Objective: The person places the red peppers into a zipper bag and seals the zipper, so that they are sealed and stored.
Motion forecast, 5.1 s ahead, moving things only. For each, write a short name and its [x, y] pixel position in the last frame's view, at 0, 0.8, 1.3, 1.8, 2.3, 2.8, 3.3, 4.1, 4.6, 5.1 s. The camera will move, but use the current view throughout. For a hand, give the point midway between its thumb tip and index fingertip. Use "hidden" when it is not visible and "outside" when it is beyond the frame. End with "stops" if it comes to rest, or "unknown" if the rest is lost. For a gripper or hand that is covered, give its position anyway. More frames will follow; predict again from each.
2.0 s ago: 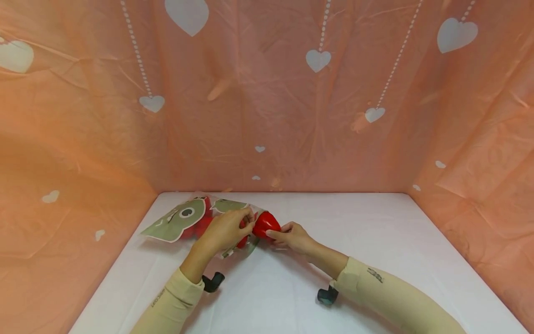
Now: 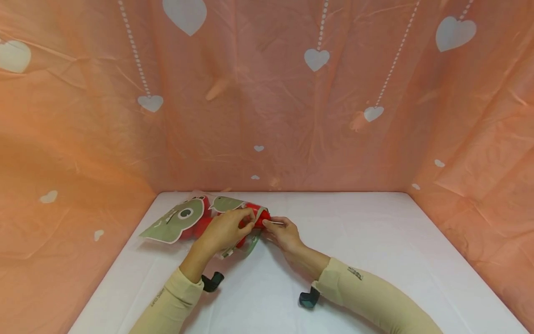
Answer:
red bell pepper: [257, 217] [252, 213] [249, 211] [245, 211] [241, 213] [239, 215] [238, 216] [238, 222] stops
clear zipper bag with green cartoon print: [204, 223] [203, 224] [201, 225] [200, 227] [198, 229] stops
left hand: [250, 227] [251, 227] [248, 227] [250, 227] [247, 228] [247, 229] [246, 231] [237, 237] [223, 249] [219, 262]
right hand: [263, 221] [259, 220] [256, 218] [253, 220] [251, 224] [248, 230] [249, 233] [250, 240] [250, 249] [241, 266]

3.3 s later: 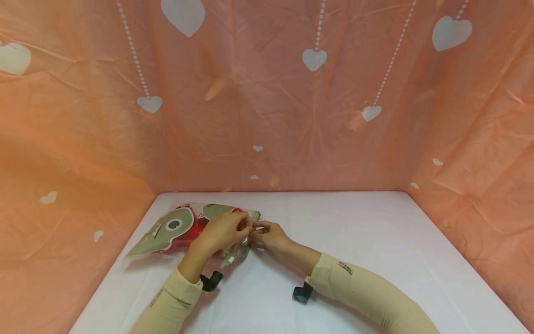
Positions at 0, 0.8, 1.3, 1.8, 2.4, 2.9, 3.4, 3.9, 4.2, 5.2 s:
left hand: [245, 231] [236, 237] [223, 249] [218, 262] [221, 274] [220, 276] [218, 277] [217, 273] [217, 274] [223, 271]
right hand: [248, 233] [250, 239] [250, 249] [241, 266] [231, 271] [228, 270] [225, 271] [226, 268] [228, 265] [233, 256]

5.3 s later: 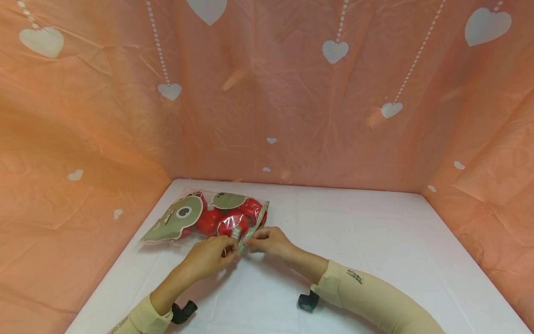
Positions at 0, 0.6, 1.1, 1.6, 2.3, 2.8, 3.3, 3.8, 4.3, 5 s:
red bell pepper: [254, 212] [257, 207] [263, 204] [268, 199] [272, 197] [276, 196] [282, 196] [286, 196] [290, 196] [294, 198]
clear zipper bag with green cartoon print: [212, 218] [215, 218] [221, 218] [228, 218] [237, 218] [242, 216] [248, 214] [251, 213] [255, 212] [258, 213]
left hand: [232, 258] [237, 253] [242, 249] [247, 246] [251, 247] [252, 246] stops
right hand: [243, 244] [250, 234] [257, 226] [266, 217] [278, 206] [284, 202] [292, 198] [299, 195] [307, 193] [311, 191]

